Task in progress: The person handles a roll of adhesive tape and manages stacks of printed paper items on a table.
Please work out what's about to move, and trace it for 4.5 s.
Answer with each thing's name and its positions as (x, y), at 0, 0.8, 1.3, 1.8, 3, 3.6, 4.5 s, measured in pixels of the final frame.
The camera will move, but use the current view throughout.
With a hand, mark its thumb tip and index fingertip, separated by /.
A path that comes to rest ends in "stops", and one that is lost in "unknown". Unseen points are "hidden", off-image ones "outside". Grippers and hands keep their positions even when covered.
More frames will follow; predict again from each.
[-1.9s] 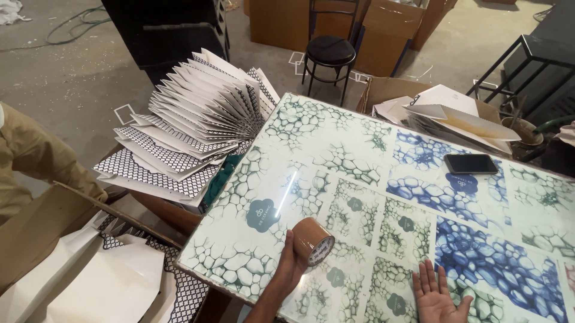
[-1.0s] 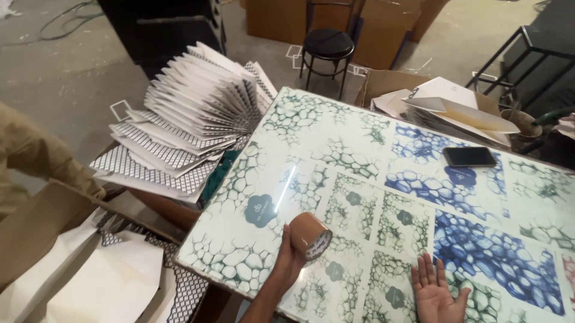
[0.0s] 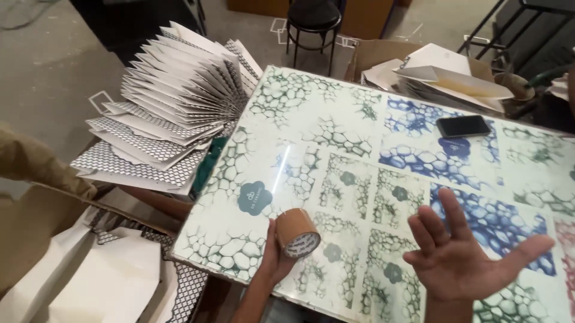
roll of brown adhesive tape: (297, 233) (299, 235) (300, 228) (302, 236) (305, 235) (311, 235) (324, 248)
left hand: (269, 220)/(297, 217) (270, 221)/(298, 218) (273, 218)/(300, 214) (275, 225)/(302, 221) (277, 224)/(303, 221) (283, 227)/(306, 222) (311, 252)/(312, 231)
right hand: (548, 240)/(435, 184) (410, 278)/(484, 223) (490, 248)/(411, 177) unknown

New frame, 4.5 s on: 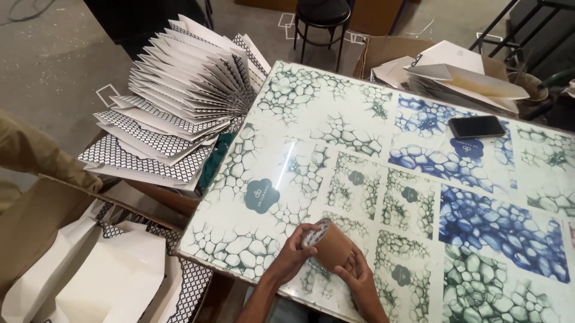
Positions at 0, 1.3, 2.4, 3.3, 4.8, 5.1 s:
roll of brown adhesive tape: (328, 245) (328, 240) (325, 238) (324, 237) (327, 229) (328, 230)
left hand: (315, 248)/(317, 228) (313, 242)/(316, 226) (308, 235)/(313, 225) (307, 234)/(313, 225) (325, 249)/(309, 226) (332, 254)/(324, 236)
right hand: (336, 266)/(347, 242) (389, 251)/(356, 238) (380, 256)/(358, 250) (365, 257)/(364, 257) (368, 256)/(364, 254) (372, 249)/(363, 248)

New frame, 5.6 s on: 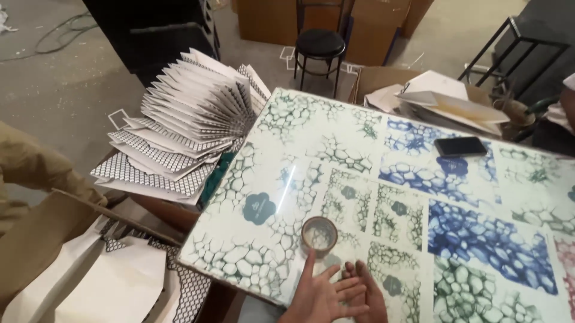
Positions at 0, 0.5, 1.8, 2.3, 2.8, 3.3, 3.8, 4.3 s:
roll of brown adhesive tape: (319, 236) (319, 236) (319, 236) (319, 236) (317, 238) (319, 250) stops
left hand: (310, 252)/(344, 274) (355, 287)/(344, 273) (279, 244)/(320, 248) (315, 259)/(314, 245) (319, 264)/(307, 249) (317, 279)/(311, 256) stops
right hand: (367, 267)/(359, 265) (392, 233)/(387, 228) (422, 271)/(379, 259) (396, 270)/(370, 257) (390, 274)/(369, 261) stops

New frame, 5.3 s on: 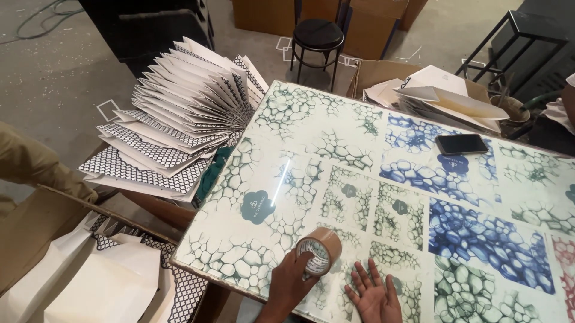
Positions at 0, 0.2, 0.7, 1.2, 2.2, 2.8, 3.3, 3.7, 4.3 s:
roll of brown adhesive tape: (319, 251) (319, 251) (320, 252) (321, 252) (331, 247) stops
left hand: (318, 279)/(311, 255) (318, 279)/(311, 255) (319, 279)/(311, 256) (322, 279)/(314, 257) (266, 209)/(260, 169) (324, 269)/(309, 230) (323, 276)/(318, 243) stops

